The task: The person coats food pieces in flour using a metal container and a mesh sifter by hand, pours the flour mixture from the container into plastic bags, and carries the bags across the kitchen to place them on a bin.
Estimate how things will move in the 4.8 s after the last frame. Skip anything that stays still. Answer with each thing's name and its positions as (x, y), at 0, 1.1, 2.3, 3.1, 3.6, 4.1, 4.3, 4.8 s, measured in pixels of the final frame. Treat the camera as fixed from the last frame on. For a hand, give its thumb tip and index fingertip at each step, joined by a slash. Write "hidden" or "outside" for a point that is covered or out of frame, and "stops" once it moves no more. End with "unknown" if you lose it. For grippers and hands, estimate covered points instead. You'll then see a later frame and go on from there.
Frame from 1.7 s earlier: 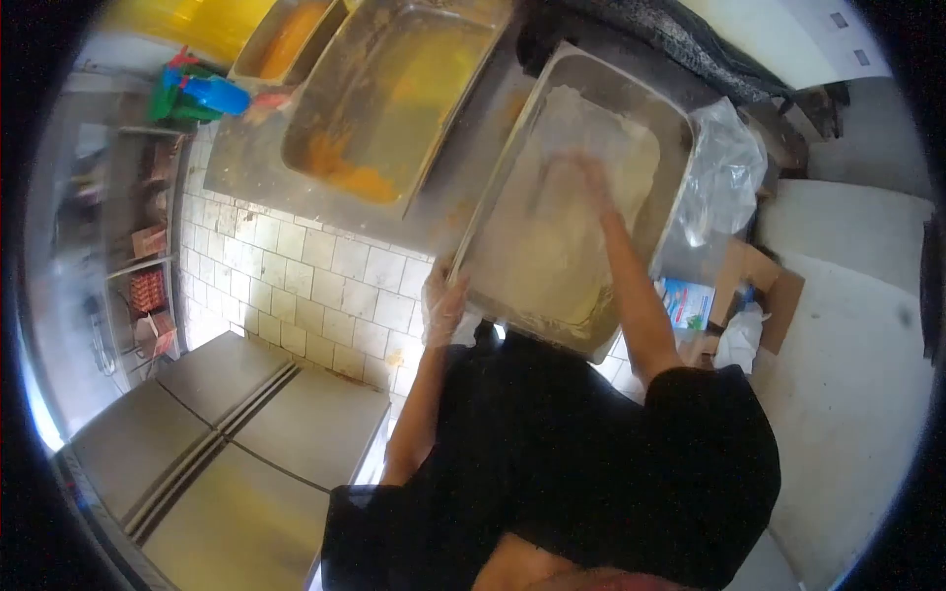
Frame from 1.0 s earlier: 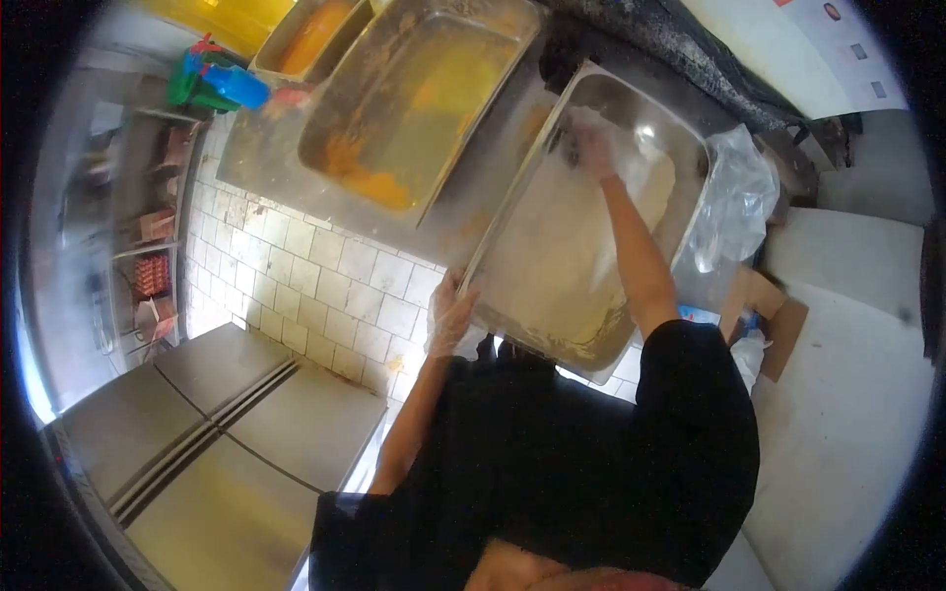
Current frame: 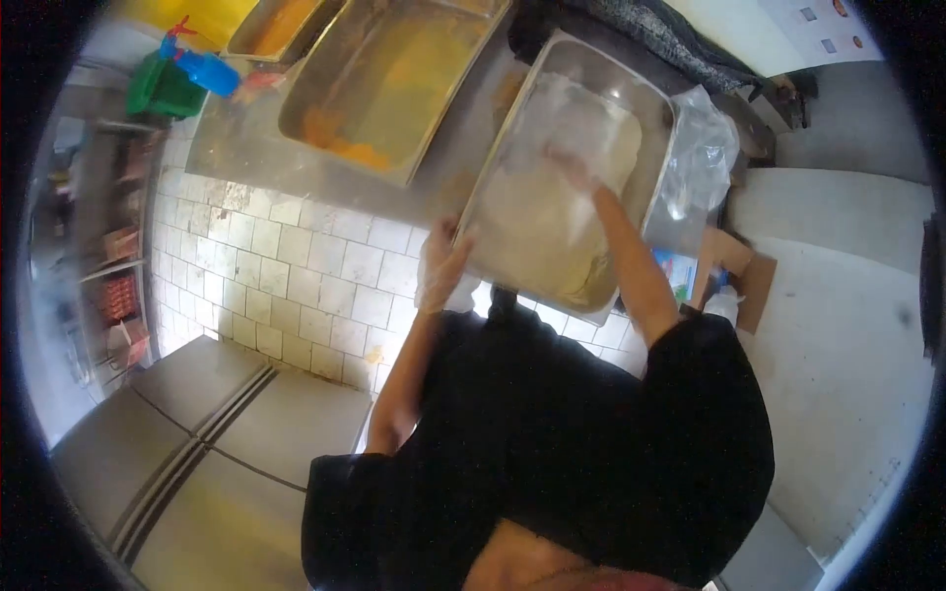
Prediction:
large steel flour pan: (565, 177) (601, 177) (602, 172) (592, 180) (592, 177) (588, 176) (584, 172) (575, 170)
left hand: (469, 228)/(457, 217) (612, 179)/(611, 139) (636, 151)/(634, 142) (629, 162)/(631, 152) (612, 183)/(612, 183) (612, 134)/(615, 135) (610, 153)/(615, 157) (620, 137)/(614, 136)
right hand: (554, 150)/(544, 140) (595, 199)/(591, 200) (603, 292)/(603, 287) (609, 294)/(614, 289) (616, 288)/(618, 295) (615, 288)/(618, 290) (611, 287)/(613, 292) (611, 288)/(611, 294)

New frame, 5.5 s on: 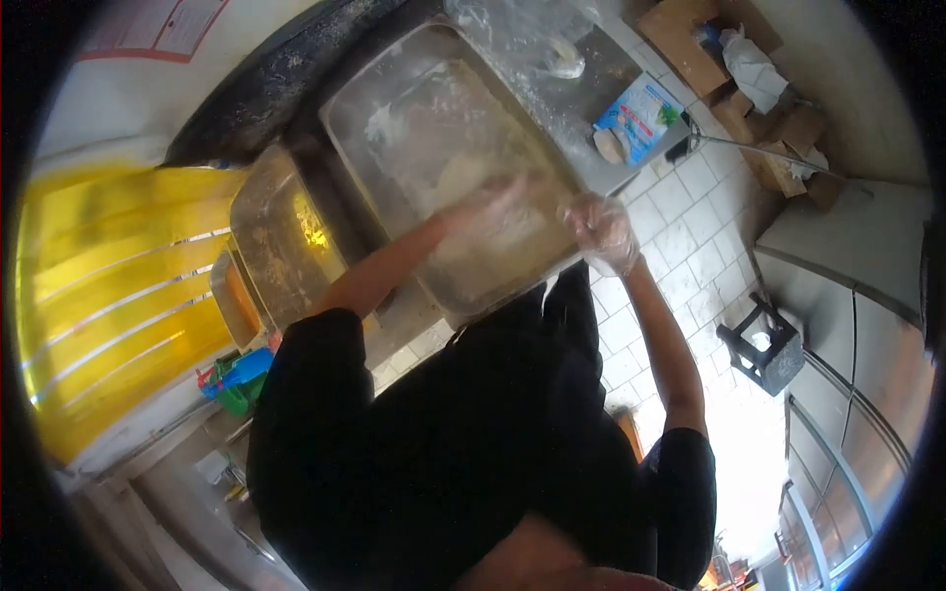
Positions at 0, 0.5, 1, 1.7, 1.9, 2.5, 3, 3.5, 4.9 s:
clear plastic bag: (526, 33) (526, 33) (526, 33) (531, 2) outside outside (443, 479) (490, 445) (556, 330)
left hand: (507, 183)/(518, 178) (492, 168)/(506, 162) (446, 161)/(440, 149) (456, 169)/(446, 169) (516, 89)/(504, 88) unknown
right hand: (576, 215)/(579, 222) (572, 214)/(589, 228) (574, 212)/(578, 213) (545, 43)/(550, 39) outside unknown

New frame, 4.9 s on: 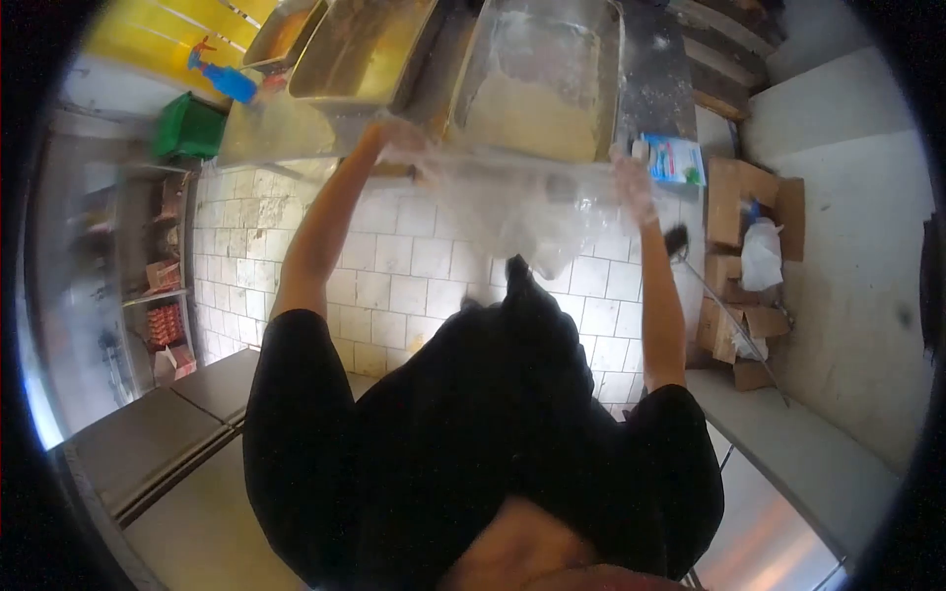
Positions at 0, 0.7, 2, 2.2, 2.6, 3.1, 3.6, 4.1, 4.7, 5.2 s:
large steel flour pan: (538, 74) (537, 82) (582, 38) (608, 25) (656, 1) outside outside outside (671, 8) outside
clear plastic bag: (517, 204) (517, 159) (533, 125) (547, 124) (557, 113) (559, 111) (569, 133) (558, 130) (562, 133) (557, 126)
left hand: (427, 179)/(439, 173) (423, 85)/(441, 95) (475, 32)/(465, 64) (495, 19)/(480, 44) (495, 23)/(501, 12) (498, 2)/(486, 28) (490, 65)/(502, 28) (486, 51)/(502, 42) (465, 28)/(499, 17) (492, 37)/(497, 26)
right hand: (629, 177)/(615, 160) (617, 112)/(620, 117) (661, 95)/(666, 88) (683, 88)/(685, 80) (729, 89)/(725, 83) (760, 78)/(738, 86) (757, 80)/(738, 89) (742, 91)/(726, 95) (739, 87)/(732, 84) (750, 90)/(735, 83)

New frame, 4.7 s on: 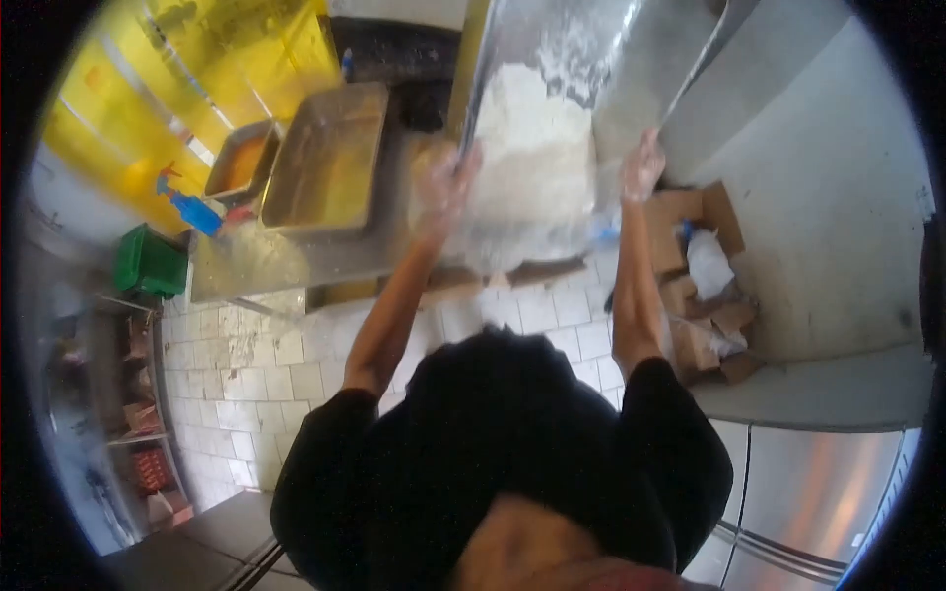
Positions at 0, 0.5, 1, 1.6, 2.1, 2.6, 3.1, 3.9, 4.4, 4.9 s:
large steel flour pan: (579, 89) (577, 84) (590, 79) (598, 68) (604, 62) (613, 59) (604, 50) (608, 35) (625, 22) (645, 19)
clear plastic bag: (525, 222) (525, 217) (519, 203) (521, 208) (525, 214) (528, 213) (514, 205) (516, 204) (507, 193) (510, 191)
left hand: (436, 149)/(460, 135) (468, 155)/(469, 145) (453, 141)/(458, 132) (479, 133)/(470, 144) (507, 166)/(512, 132) (496, 147)/(501, 119) (475, 139)/(474, 123) (483, 155)/(495, 129) (491, 123)/(480, 107) (501, 126)/(493, 105)
right hand: (645, 135)/(639, 134) (654, 135)/(641, 134) (663, 128)/(651, 124) (654, 144)/(648, 142) (664, 144)/(677, 134) (672, 147)/(685, 134) (667, 138)/(679, 122) (669, 138)/(680, 119) (660, 121)/(681, 114) (695, 135)/(707, 119)

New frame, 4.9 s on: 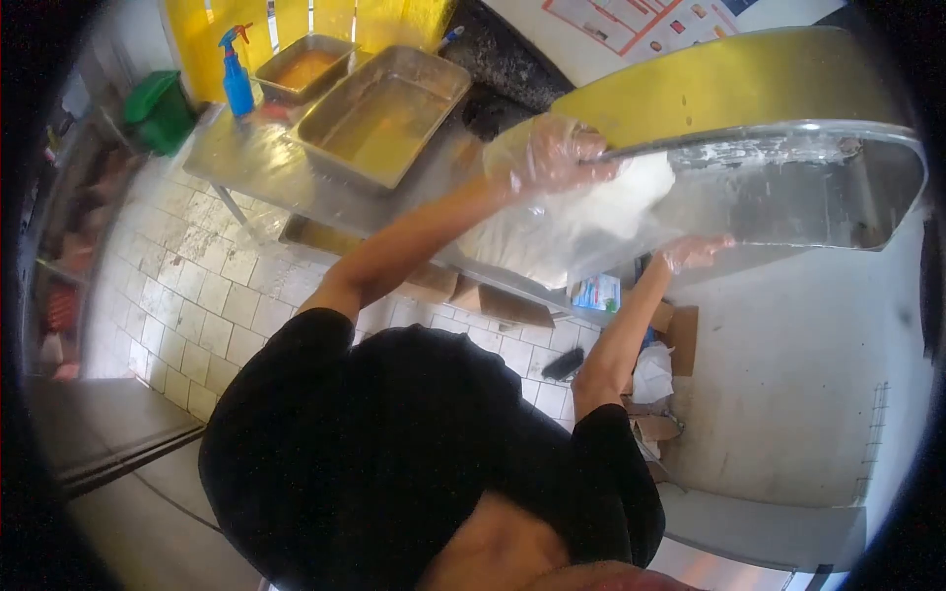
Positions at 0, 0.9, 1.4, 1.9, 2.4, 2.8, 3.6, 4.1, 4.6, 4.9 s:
large steel flour pan: (739, 154) (743, 158) (733, 158) (736, 153) (743, 157) (747, 157) (764, 166) (773, 170) stops
clear plastic bag: (553, 228) (554, 223) (558, 226) (558, 225) (567, 217) (569, 218) (574, 216) (585, 213) stops
left hand: (607, 175)/(608, 154) (609, 180)/(601, 156) (610, 173)/(607, 150) (605, 183)/(598, 145) (612, 166)/(604, 141) (628, 162)/(614, 141) (648, 171)/(638, 153) (652, 175)/(643, 153) (651, 170)/(634, 147) (651, 169)/(635, 143)
right hand: (715, 258)/(733, 251) (710, 240)/(729, 241) (710, 228)/(722, 235) (701, 237)/(722, 244) (719, 217)/(723, 201) (722, 230)/(747, 237) (729, 230)/(749, 242) (730, 228)/(749, 239) stops

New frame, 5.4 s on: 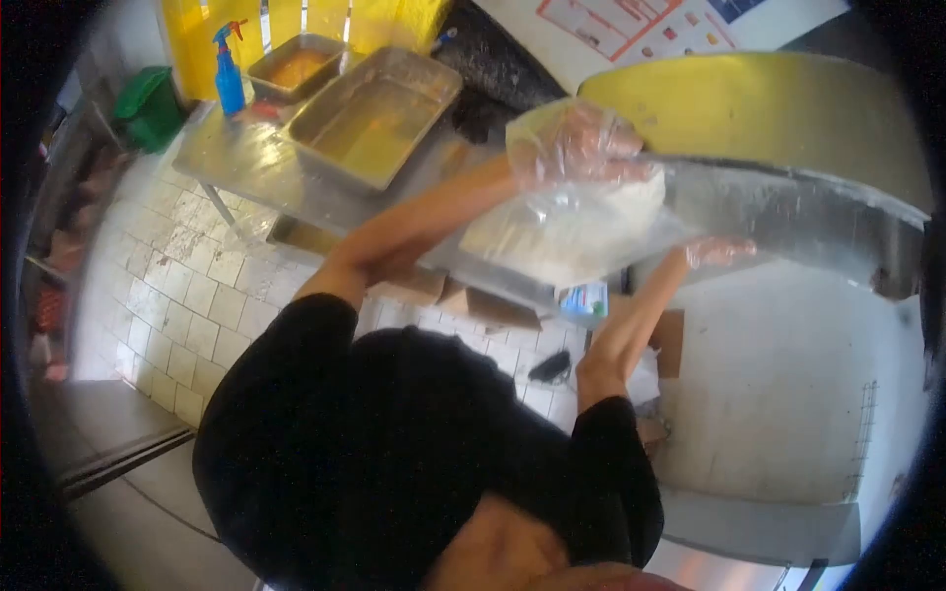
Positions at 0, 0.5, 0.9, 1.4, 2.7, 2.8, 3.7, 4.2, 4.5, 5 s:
large steel flour pan: (754, 171) (758, 176) (761, 175) (761, 168) (741, 167) (719, 150) (584, 135) (553, 141) (532, 154) (536, 159)
clear plastic bag: (573, 222) (575, 218) (573, 214) (580, 218) (564, 221) (554, 218) (529, 229) (523, 220) (520, 232) (519, 232)
left hand: (633, 181)/(627, 158) (650, 176)/(632, 149) (661, 178)/(650, 147) (671, 184)/(668, 156) (647, 180)/(654, 157) (640, 145)/(630, 141) (508, 97)/(506, 111) (510, 149)/(500, 150) (557, 205)/(535, 189) (511, 210)/(503, 189)
right hand: (724, 230)/(737, 241) (732, 226)/(744, 238) (731, 218)/(743, 229) (734, 219)/(745, 229) (716, 211)/(723, 223) (712, 218)/(715, 227) (635, 181)/(636, 180) (601, 170)/(598, 174) (574, 175)/(575, 179) (586, 192)/(591, 194)

